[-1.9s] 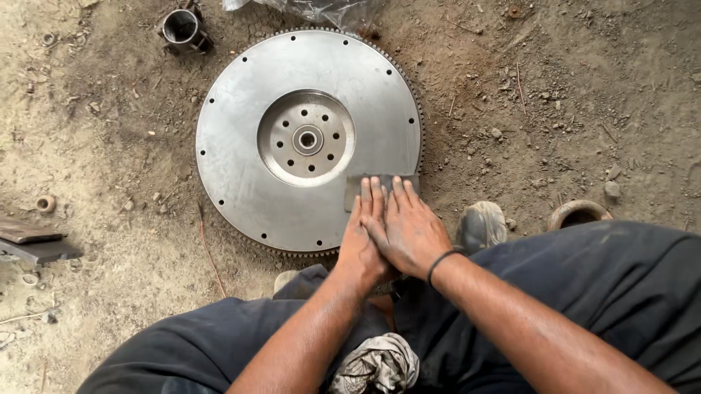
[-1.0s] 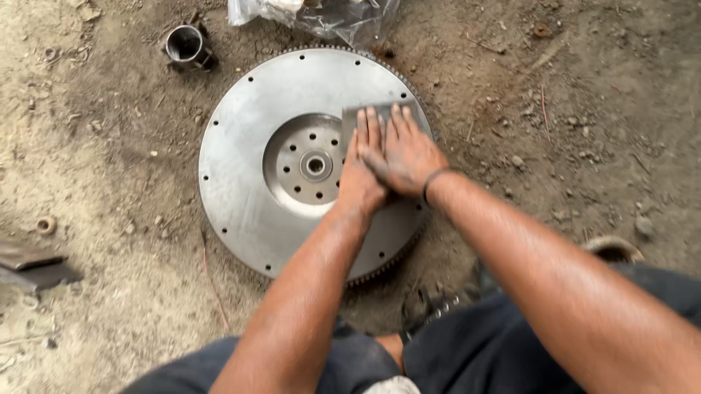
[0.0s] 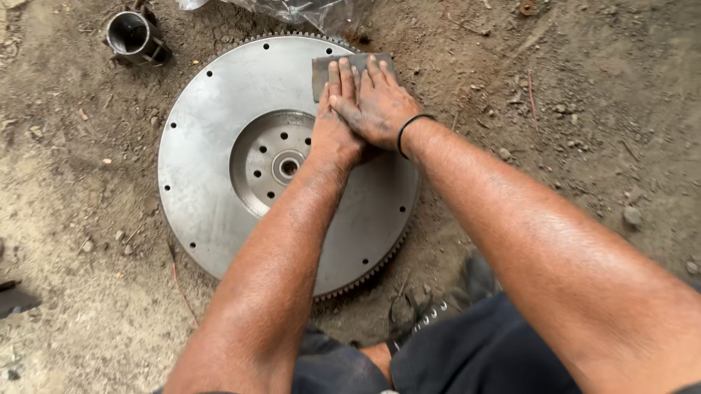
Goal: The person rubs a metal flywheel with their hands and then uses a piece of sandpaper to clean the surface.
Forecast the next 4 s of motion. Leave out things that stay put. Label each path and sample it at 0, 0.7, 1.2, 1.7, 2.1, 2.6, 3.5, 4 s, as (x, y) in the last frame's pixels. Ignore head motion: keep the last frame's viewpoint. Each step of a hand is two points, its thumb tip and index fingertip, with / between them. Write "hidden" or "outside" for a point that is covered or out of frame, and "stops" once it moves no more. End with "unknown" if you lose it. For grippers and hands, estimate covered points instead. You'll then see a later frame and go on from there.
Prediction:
grey sandpaper piece: (352, 70) (377, 168) (362, 101) (368, 211) (369, 208) (370, 209) (382, 192) (377, 182)
left hand: (379, 128)/(360, 72) (394, 221)/(385, 167) (384, 151)/(371, 95) (381, 258)/(373, 205) (384, 265)/(365, 206) (381, 264)/(367, 208) (398, 242)/(376, 188) (391, 226)/(369, 178)
right hand: (333, 105)/(364, 67) (353, 203)/(380, 155) (341, 129)/(369, 90) (355, 247)/(377, 206) (414, 197)/(409, 196) (410, 193)/(407, 193) (441, 117)/(425, 118) (438, 100)/(430, 102)

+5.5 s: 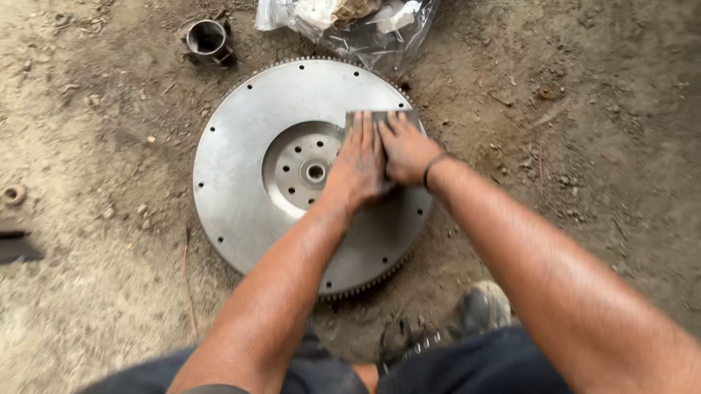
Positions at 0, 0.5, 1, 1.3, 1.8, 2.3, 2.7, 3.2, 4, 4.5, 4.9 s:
grey sandpaper piece: (381, 123) (394, 209) (387, 109) (398, 210) (398, 154) (394, 147) (396, 212) (384, 101) (388, 161) (386, 146) (397, 202)
left hand: (392, 176)/(374, 122) (414, 279)/(390, 214) (405, 167)/(385, 112) (396, 269)/(388, 216) (407, 211)/(391, 159) (394, 198)/(387, 147) (403, 271)/(388, 213) (391, 159)/(376, 106) (395, 215)/(377, 159) (388, 202)/(374, 150) (396, 263)/(392, 202)
right hand: (394, 165)/(385, 121) (412, 258)/(402, 209) (397, 148)/(394, 112) (407, 258)/(403, 212) (405, 190)/(403, 153) (399, 184)/(396, 148) (403, 254)/(400, 210) (388, 141)/(387, 103) (392, 201)/(385, 160) (390, 192)/(384, 150) (402, 249)/(401, 203)

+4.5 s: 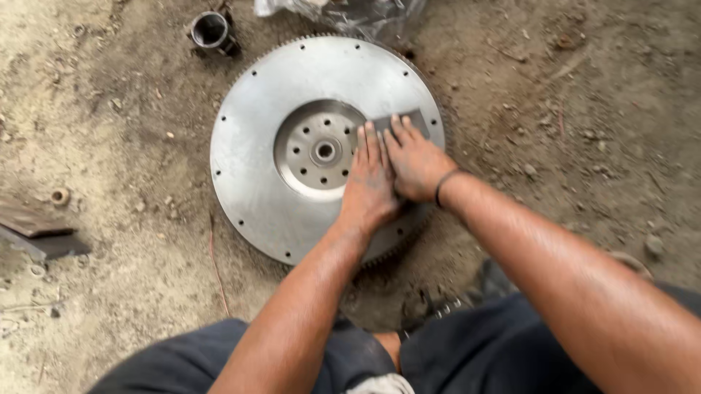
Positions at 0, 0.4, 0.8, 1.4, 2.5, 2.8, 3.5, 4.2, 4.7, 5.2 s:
grey sandpaper piece: (391, 127) (405, 183) (398, 86) (407, 191) (407, 199) (407, 149) (400, 164) (385, 70) (400, 192) (401, 109)
left hand: (398, 184)/(378, 132) (409, 244)/(400, 183) (397, 140)/(392, 89) (410, 245)/(397, 190) (408, 251)/(399, 196) (401, 203)/(397, 152) (396, 223)/(390, 167) (392, 123)/(380, 74) (403, 248)/(390, 190) (407, 171)/(392, 112)
right hand: (398, 173)/(390, 131) (414, 229)/(410, 184) (406, 132)/(404, 89) (420, 236)/(412, 188) (419, 243)/(414, 194) (418, 191)/(411, 148) (409, 211)/(405, 165) (395, 115)/(393, 72) (411, 238)/(405, 188) (412, 154)/(407, 108)

